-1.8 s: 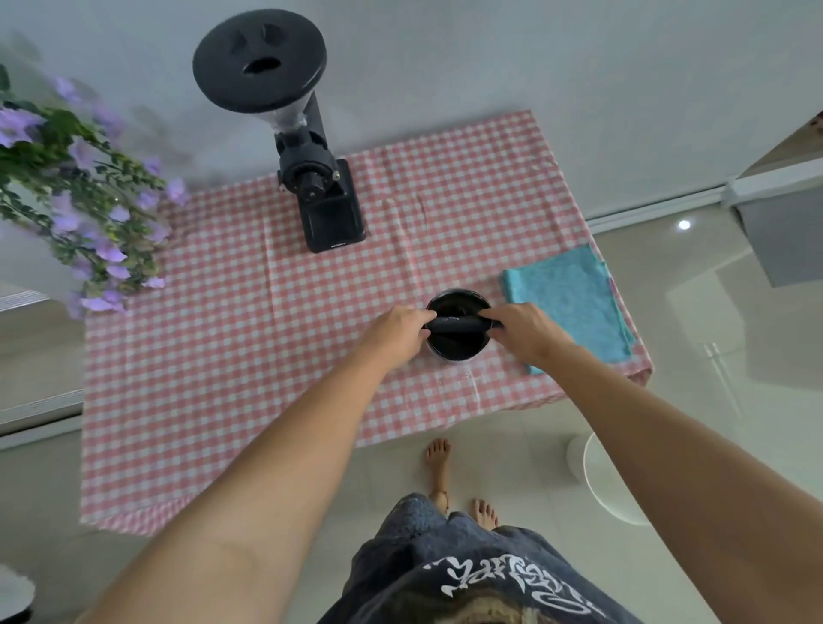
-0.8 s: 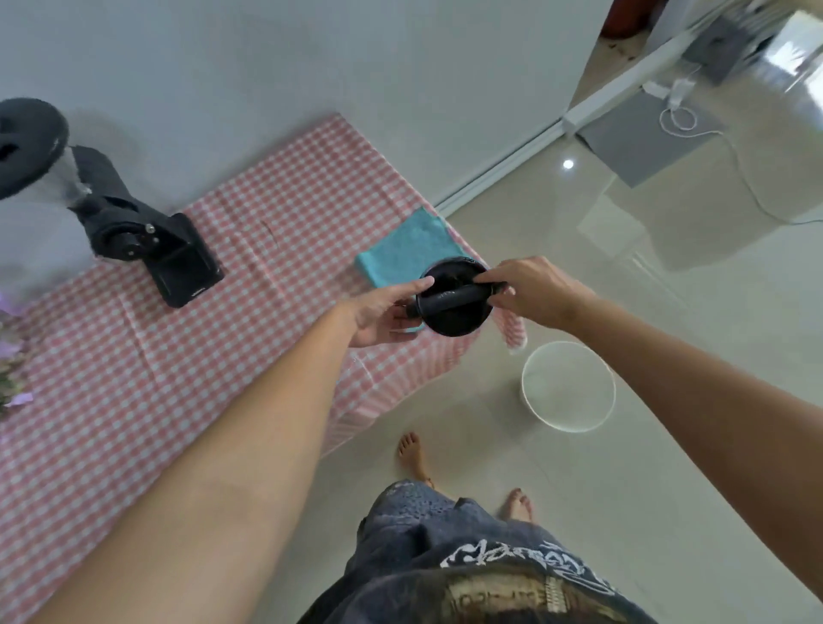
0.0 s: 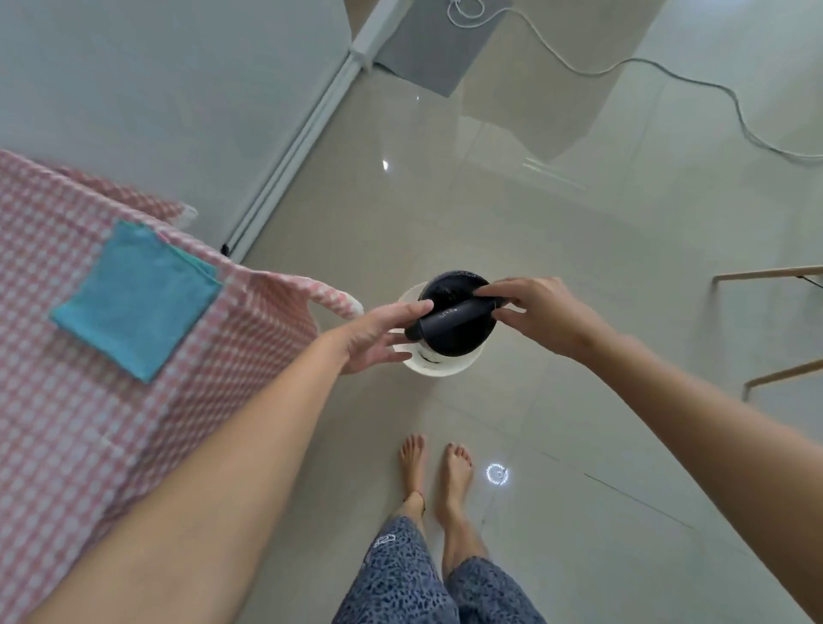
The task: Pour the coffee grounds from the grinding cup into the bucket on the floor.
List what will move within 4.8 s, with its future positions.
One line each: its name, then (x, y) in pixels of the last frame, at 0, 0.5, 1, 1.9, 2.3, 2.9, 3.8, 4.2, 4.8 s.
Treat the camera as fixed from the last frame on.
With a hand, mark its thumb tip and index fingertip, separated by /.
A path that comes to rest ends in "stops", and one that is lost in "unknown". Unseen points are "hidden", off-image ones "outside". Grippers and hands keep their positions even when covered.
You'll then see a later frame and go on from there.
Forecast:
black grinding cup with crossbar: (455, 313) (444, 323) (425, 327) (430, 316) (429, 314) (426, 314) (428, 313) (430, 315) (442, 323)
left hand: (432, 311)/(435, 313) (433, 323)/(424, 319) (427, 334)/(409, 319) (431, 340)/(413, 301) (425, 336)/(413, 300) (422, 336)/(412, 302) (423, 335)/(414, 301) (427, 336)/(414, 301) (426, 314)/(428, 324)
right hand: (499, 311)/(476, 293) (471, 326)/(457, 313) (475, 350)/(479, 332) (470, 354)/(479, 331) (468, 355)/(479, 331) (469, 355)/(479, 331) (468, 354)/(478, 330) (468, 354)/(478, 330) (459, 322)/(453, 311)

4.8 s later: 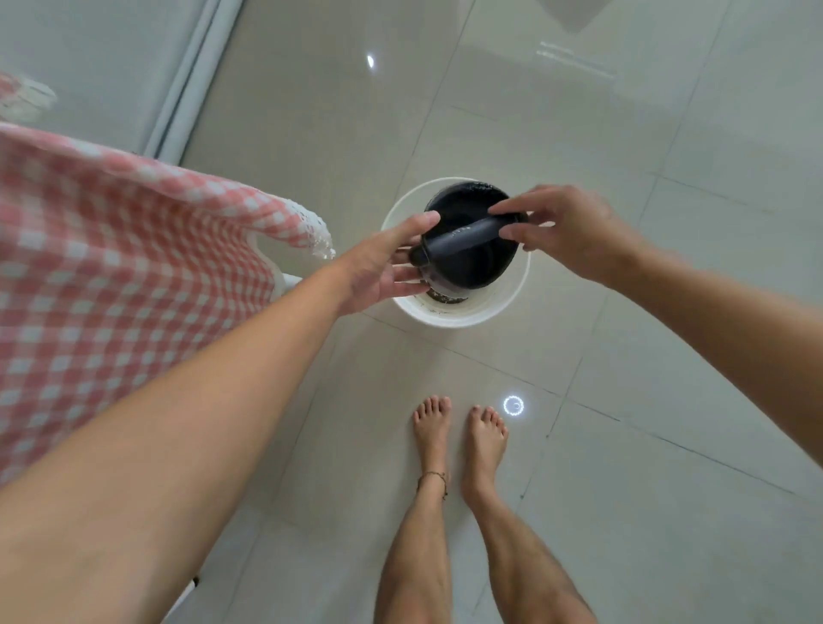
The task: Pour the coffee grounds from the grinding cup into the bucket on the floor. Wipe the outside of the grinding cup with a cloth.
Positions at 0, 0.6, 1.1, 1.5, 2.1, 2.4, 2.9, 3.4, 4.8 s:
black grinding cup with crossbar: (469, 239) hidden hidden hidden outside outside outside hidden hidden

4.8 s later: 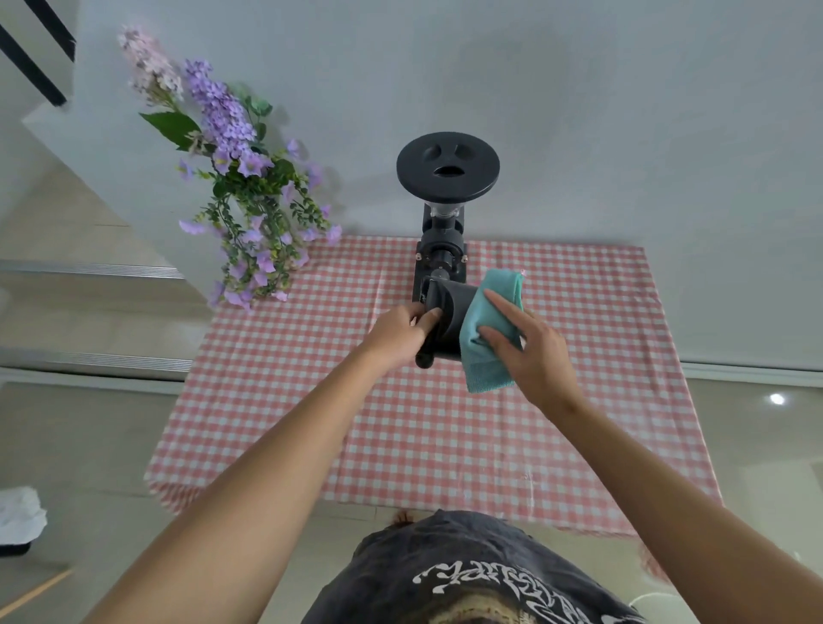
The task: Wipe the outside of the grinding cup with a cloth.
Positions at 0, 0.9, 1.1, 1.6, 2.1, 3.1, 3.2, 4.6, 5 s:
black grinding cup with crossbar: (450, 319) (439, 332) (447, 323) (462, 353) (448, 333) (449, 341) (442, 338) (447, 274) (453, 275)
turquoise cloth: (490, 332) (479, 316) (486, 313) (502, 361) (483, 353) (497, 330) (492, 329) (484, 334) (482, 320)
left hand: (437, 307)/(437, 322) (434, 317)/(433, 345) (438, 310)/(441, 334) (459, 344)/(454, 346) (440, 318)/(434, 325) (461, 298)/(464, 303) (451, 290)/(463, 286) (431, 227)/(431, 240) (459, 247)/(438, 255)
right hand: (484, 328)/(488, 290) (463, 374)/(460, 319) (475, 365)/(478, 306) (494, 325)/(477, 316) (489, 329)/(477, 300) (489, 298)/(470, 270) (484, 302)/(467, 269) (507, 287)/(497, 250) (486, 284)/(511, 229)

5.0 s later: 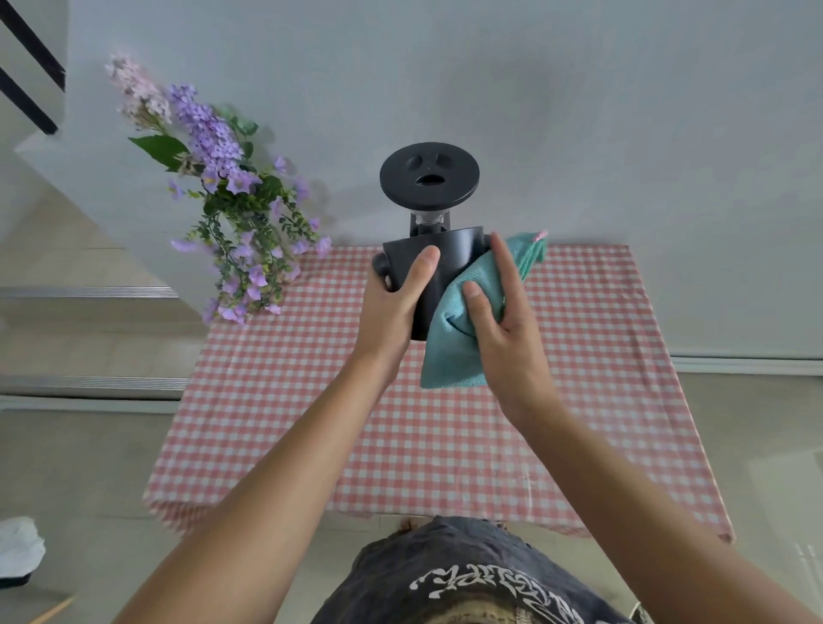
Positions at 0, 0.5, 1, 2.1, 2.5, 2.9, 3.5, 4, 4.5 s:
black grinding cup with crossbar: (435, 279) (433, 276) (432, 268) (431, 263) (439, 252) (442, 267) (463, 305) (459, 322) (447, 339)
turquoise cloth: (465, 322) (475, 305) (473, 327) (467, 338) (470, 315) (482, 335) (524, 350) (553, 334) (522, 423)
left hand: (439, 251)/(420, 260) (432, 247)/(418, 254) (385, 237)/(442, 249) (408, 238)/(430, 238) (457, 257)/(409, 197) (424, 268)/(392, 217) (472, 326)/(436, 252) (474, 364)/(458, 251) (466, 388)/(448, 281)
right hand: (465, 286)/(486, 232) (468, 285)/(480, 230) (481, 276)/(484, 256) (482, 281)/(481, 237) (477, 291)/(488, 238) (487, 291)/(506, 238) (532, 292)/(526, 251) (518, 294)/(496, 283) (482, 360)/(469, 365)

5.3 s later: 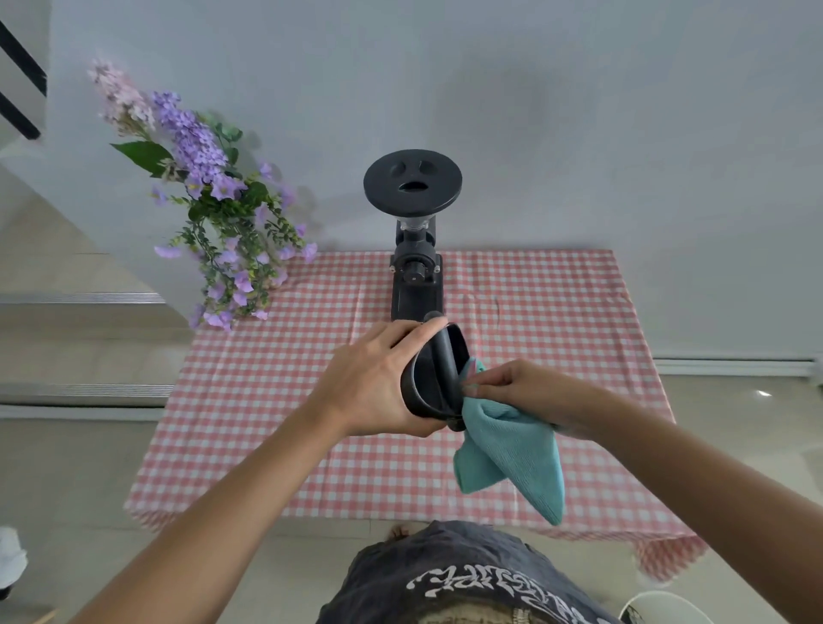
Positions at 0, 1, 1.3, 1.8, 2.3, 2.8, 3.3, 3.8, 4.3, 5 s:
black grinding cup with crossbar: (435, 371) (425, 313) (431, 312) (424, 297) (430, 316) (436, 308) (437, 311) (444, 295) (432, 291) (444, 287)
turquoise cloth: (509, 444) (476, 364) (471, 365) (455, 379) (481, 367) (481, 340) (483, 331) (492, 351) (490, 345) (498, 343)
left hand: (450, 421)/(441, 315) (467, 319)/(405, 270) (472, 314)/(426, 277) (452, 300)/(414, 271) (449, 303)/(418, 287) (442, 287)/(427, 279) (453, 298)/(456, 291) (413, 277)/(449, 287) (401, 269)/(452, 278) (403, 257)/(447, 263)
right hand: (464, 391)/(454, 402) (481, 326)/(491, 283) (486, 319)/(483, 299) (462, 354)/(468, 304) (486, 324)/(472, 299) (485, 319)/(484, 287) (478, 316)/(481, 263) (507, 304)/(512, 257) (499, 302)/(503, 252) (511, 310)/(517, 261)

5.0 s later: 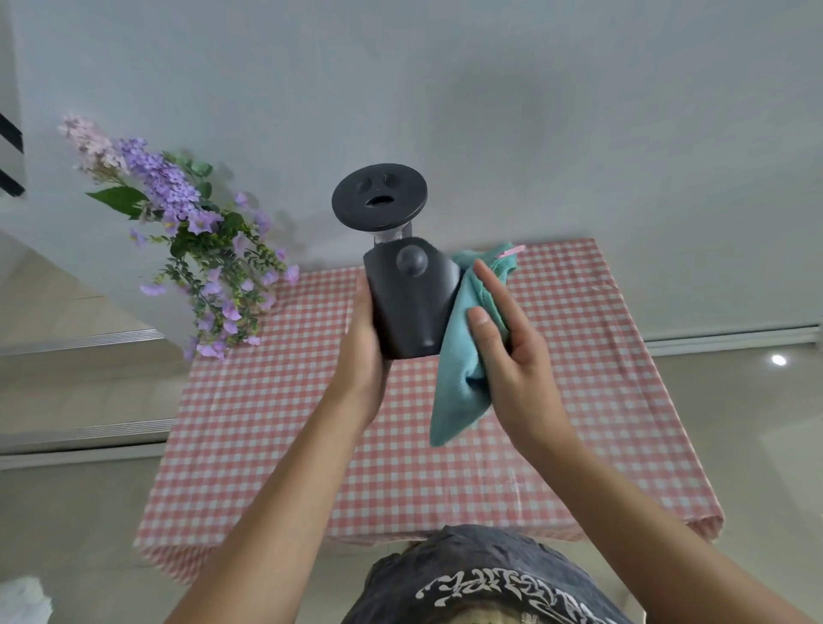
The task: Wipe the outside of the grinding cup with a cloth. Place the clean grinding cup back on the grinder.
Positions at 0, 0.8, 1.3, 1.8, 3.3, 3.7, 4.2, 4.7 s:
black grinding cup with crossbar: (411, 297) (440, 288) (488, 334) (496, 388) (404, 355) (407, 359) stops
turquoise cloth: (465, 347) (491, 353) (548, 386) (602, 414) (600, 408) (600, 408) (600, 408) (614, 420)
left hand: (366, 273)/(413, 273) (380, 275)/(357, 233) (499, 347)/(452, 271) (519, 407)/(464, 337) (387, 376)/(380, 331) (390, 378)/(381, 339) (387, 442)/(383, 433) (556, 444)/(547, 401)
right hand: (470, 314)/(471, 265) (508, 295)/(496, 263) (553, 320)/(525, 302) (603, 405)/(588, 379) (423, 368)/(414, 321) (429, 376)/(420, 330) (549, 399)/(578, 353) (632, 426)/(616, 406)

